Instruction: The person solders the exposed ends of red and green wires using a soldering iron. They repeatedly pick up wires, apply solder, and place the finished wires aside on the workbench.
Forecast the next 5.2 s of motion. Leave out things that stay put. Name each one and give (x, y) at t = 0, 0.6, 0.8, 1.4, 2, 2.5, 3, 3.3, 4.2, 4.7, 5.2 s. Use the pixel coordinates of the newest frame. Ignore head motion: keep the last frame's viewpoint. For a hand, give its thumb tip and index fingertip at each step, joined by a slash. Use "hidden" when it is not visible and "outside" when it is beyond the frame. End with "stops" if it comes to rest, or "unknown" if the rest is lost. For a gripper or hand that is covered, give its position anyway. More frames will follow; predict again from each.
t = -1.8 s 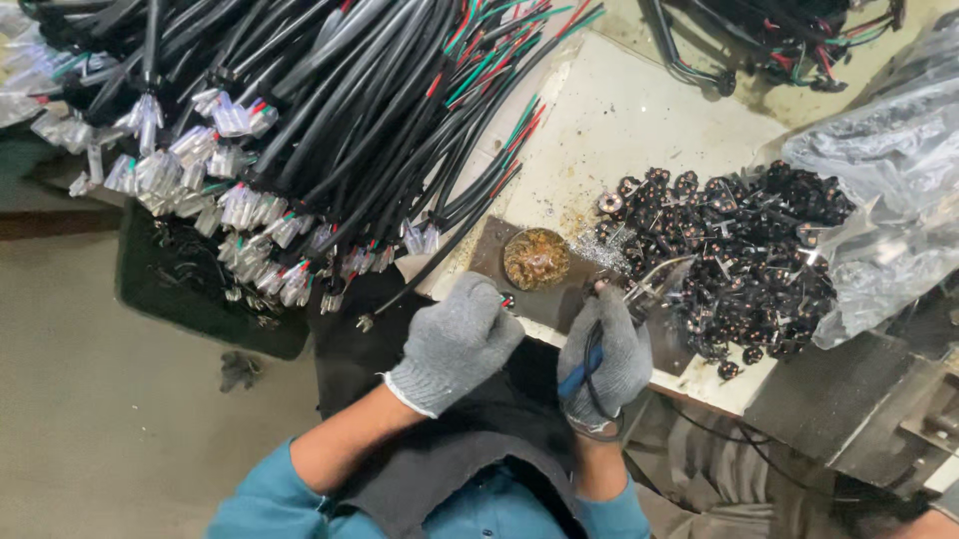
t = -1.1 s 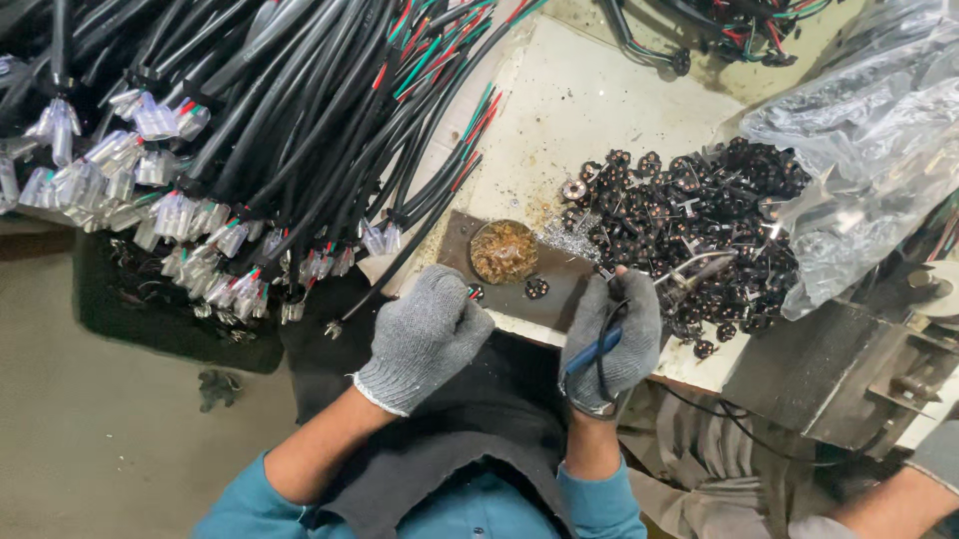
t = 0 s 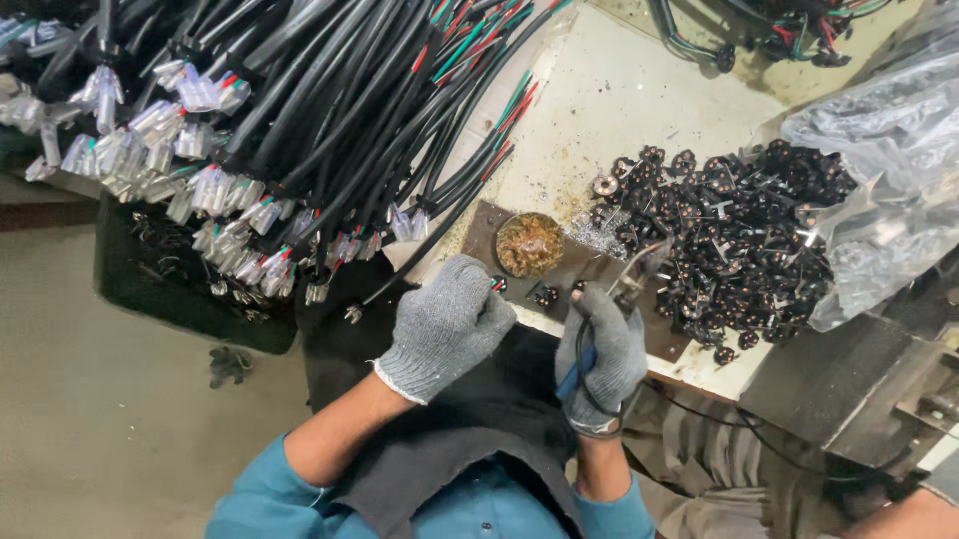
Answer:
blue-handled soldering iron: (596, 326) (592, 329) (596, 328) (614, 316) (647, 349) (606, 327) (621, 328) (587, 382) (600, 355) stops
black cable with red and green wires: (482, 298) (478, 300) (443, 359) outside hidden hidden hidden hidden hidden hidden hidden
black cable with red and green wires: (436, 237) (436, 237) (436, 237) (436, 237) (468, 159) (465, 160) (486, 166) (492, 328) (518, 344) (516, 345) (509, 352)
small round black connector: (498, 283) (498, 284) (467, 308) hidden hidden hidden hidden hidden hidden hidden hidden
small round black connector: (580, 287) (591, 289) (605, 288) (609, 279) (595, 278) stops
left hand: (496, 297)/(484, 294) (493, 290)/(479, 280) (434, 367)/(458, 342) (651, 85)/(703, 37) (448, 166)/(442, 167) (449, 138)/(434, 142) (474, 220)/(471, 206) (502, 358)/(510, 347) (528, 353)/(528, 351) stops
right hand: (575, 304)/(583, 295) (589, 301)/(588, 278) (582, 300)/(591, 286) (595, 295)/(606, 275) (625, 325)/(647, 293) (588, 300)/(601, 278) (599, 310)/(614, 289) (574, 337)/(605, 322) (557, 348)/(600, 316) (554, 355)/(597, 314) (548, 343)/(600, 309)

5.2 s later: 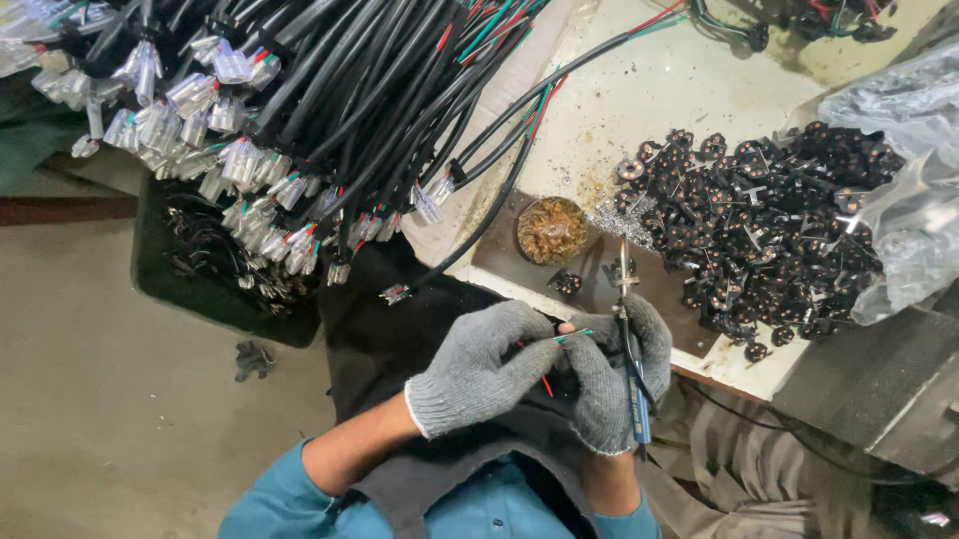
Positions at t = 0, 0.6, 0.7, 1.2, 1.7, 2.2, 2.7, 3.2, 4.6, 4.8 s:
blue-handled soldering iron: (629, 344) (640, 346) (617, 346) (593, 334) (645, 380) (602, 387) (607, 386) (584, 389) (615, 384) (616, 380)
black cable with red and green wires: (532, 343) (505, 306) (502, 296) (505, 291) (514, 314) (524, 314) stops
small round black connector: (568, 283) (568, 283) (568, 283) (553, 287) stops
left hand: (552, 350)/(549, 342) (534, 308)/(525, 299) (529, 294)/(517, 290) (531, 288)/(510, 288) (538, 316)/(528, 306) (546, 319)/(533, 305) (546, 324)/(532, 310) (551, 322)/(530, 311) stops
right hand: (572, 337)/(626, 304) (600, 315)/(648, 302) (585, 311)/(610, 298) (561, 302)/(573, 292) (628, 360)/(630, 337) (584, 377)/(596, 354) (590, 373)/(600, 354) (576, 367)/(578, 356) (592, 361)/(599, 336) (607, 360)/(603, 337)

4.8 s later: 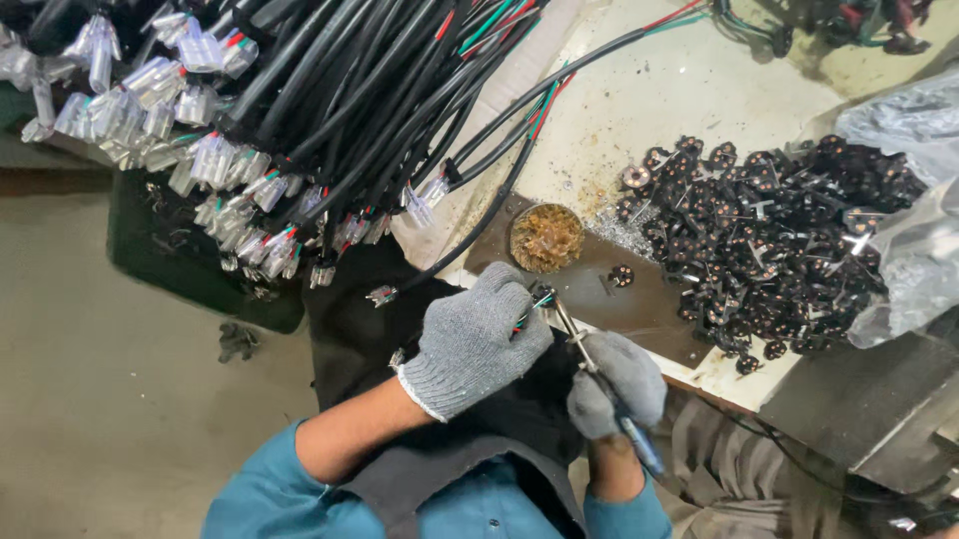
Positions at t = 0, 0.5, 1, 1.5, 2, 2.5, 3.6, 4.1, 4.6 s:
blue-handled soldering iron: (607, 386) (760, 441) (643, 316) (622, 343) (659, 372) (563, 381) (638, 340) (632, 347) (567, 345)
black cable with red and green wires: (520, 319) (524, 314) (511, 313) (480, 302) (516, 316) (517, 324) (498, 291) (500, 303) (501, 319)
small round black connector: (542, 293) (545, 289) (533, 291) (502, 274) (540, 290) (546, 301) (528, 282) (529, 289) (539, 311)
small round black connector: (620, 275) (620, 275) (622, 275) (610, 282) (597, 289) stops
left hand: (544, 321)/(522, 313) (545, 312)/(526, 305) (528, 308)/(507, 305) (507, 299)/(486, 292) (539, 314)/(516, 307) (528, 363)/(530, 336) (517, 288)/(504, 282) (526, 301)/(507, 301) (521, 316)/(513, 309)
right hand: (599, 366)/(595, 341) (678, 374)/(672, 345) (613, 294)/(654, 280) (573, 306)/(625, 295) (632, 338)/(666, 329) (548, 367)/(554, 342) (591, 315)/(660, 314) (580, 322)/(609, 316) (526, 328)/(549, 316)

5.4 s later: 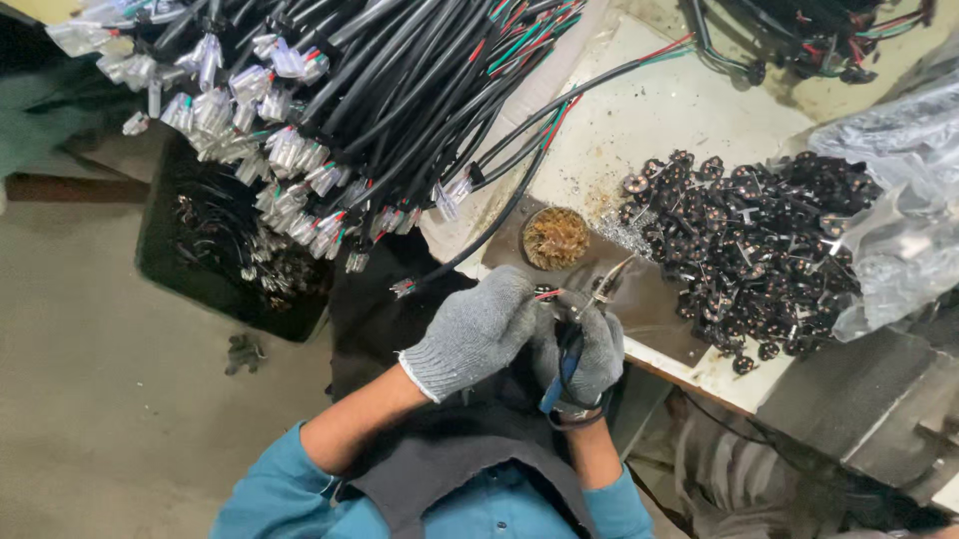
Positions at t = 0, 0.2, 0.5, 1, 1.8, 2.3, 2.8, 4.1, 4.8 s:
blue-handled soldering iron: (575, 332) (578, 341) (573, 340) (577, 344) (593, 393) (595, 387) (611, 399) stops
left hand: (534, 310)/(528, 292) (535, 313)/(528, 296) (535, 319)/(528, 298) (541, 321)/(529, 305) (547, 327)/(529, 315) (545, 321)/(530, 311) (545, 319)/(529, 314) (551, 322)/(531, 316) (553, 330)/(530, 317)
right hand: (544, 307)/(566, 299) (550, 307)/(566, 302) (558, 310)/(563, 305) (558, 319)/(577, 306) (582, 370)/(587, 351) (581, 366)/(583, 350) (592, 385)/(597, 363) (583, 367)/(591, 354) (588, 369)/(591, 354)

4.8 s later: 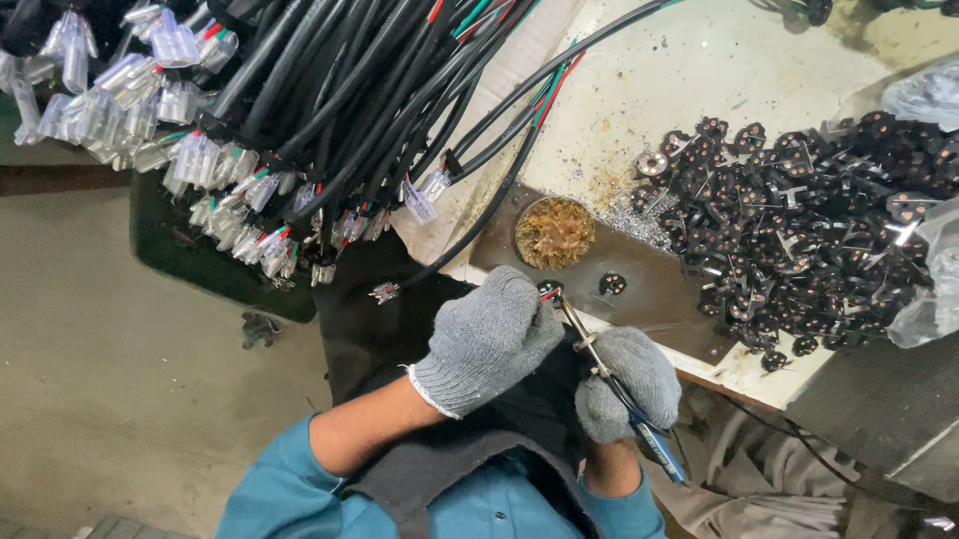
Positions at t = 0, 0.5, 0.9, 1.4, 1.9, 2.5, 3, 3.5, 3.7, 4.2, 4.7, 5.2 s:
blue-handled soldering iron: (620, 389) (627, 388) (620, 383) (629, 383) (787, 456) (651, 343) (601, 352) (689, 247) (693, 294) (641, 325) (619, 329) (618, 320)
black cable with red and green wires: (536, 304) (537, 300) (536, 301) (537, 300) (541, 300) (509, 287) (510, 287) (510, 287) (512, 289) (509, 292) (505, 283) (457, 390)
small round black connector: (550, 292) (551, 290) (552, 287) (553, 287) (553, 285) (525, 270) (525, 271) (526, 271) (527, 271) (525, 273) (525, 266) (499, 344)
small round black connector: hidden hidden hidden hidden hidden hidden hidden hidden (676, 226) (624, 282) (637, 279) (632, 289)
left hand: (558, 323)/(531, 310) (556, 315)/(532, 308) (556, 309)/(532, 306) (554, 308)/(532, 302) (555, 302)/(533, 300) (526, 286)/(506, 288) (524, 283)/(505, 284) (527, 286)/(506, 286) (527, 284)/(507, 286) (525, 292)/(504, 291) (522, 275)/(502, 277) (453, 368)/(467, 353)
right hand: (597, 364)/(601, 345) (601, 361)/(606, 340) (600, 353)/(601, 333) (607, 359)/(604, 337) (685, 341)/(707, 331) (629, 300)/(665, 289) (583, 290)/(632, 279) (652, 216)/(704, 189) (661, 244)/(695, 226) (618, 301)/(641, 277) (605, 307)/(614, 281) (609, 282)/(623, 271)

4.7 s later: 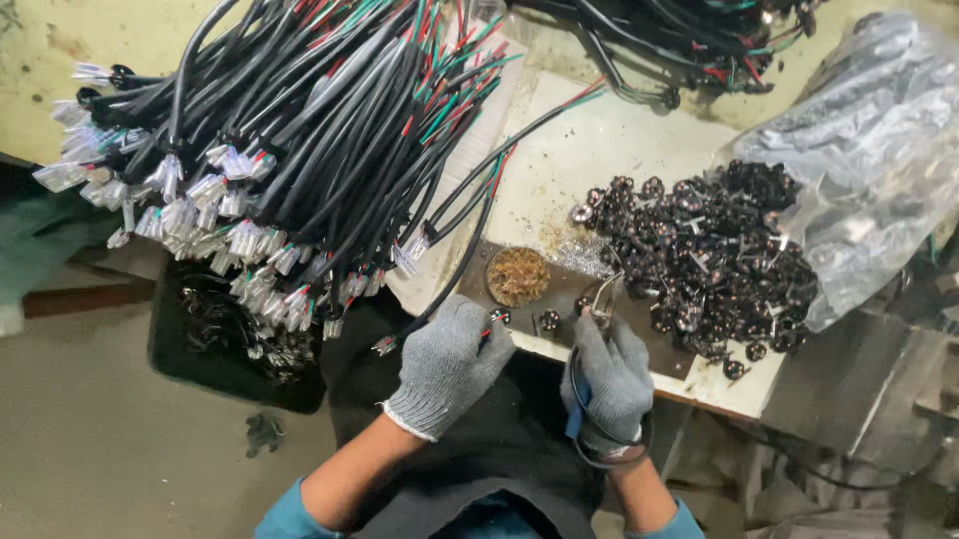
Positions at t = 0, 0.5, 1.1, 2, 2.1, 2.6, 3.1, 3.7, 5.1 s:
blue-handled soldering iron: (587, 359) (588, 354) (592, 348) (631, 374) (611, 370) (720, 366) (654, 364) (615, 388) (624, 333)
black cable with red and green wires: (485, 332) (454, 433) hidden hidden hidden hidden hidden hidden hidden
black cable with red and green wires: (469, 258) (469, 258) (469, 258) (477, 238) (474, 241) (497, 384) (511, 365) (510, 382) (477, 319)
small round black connector: (501, 316) (486, 387) hidden hidden hidden hidden hidden hidden hidden
left hand: (500, 325)/(482, 327) (448, 414)/(459, 396) (515, 227)/(510, 215) (458, 266)/(460, 256) (459, 263)/(460, 257) (501, 384)/(509, 383) (526, 370)/(534, 363) (525, 385)/(519, 376) (503, 314)/(485, 316)
right hand: (574, 343)/(574, 317) (575, 322)/(583, 310) (584, 327)/(590, 305) (603, 356)/(616, 333) (590, 353)/(603, 332) (584, 372)/(615, 351) (582, 364)/(637, 332) (557, 381)/(609, 348) (613, 324)/(619, 288)

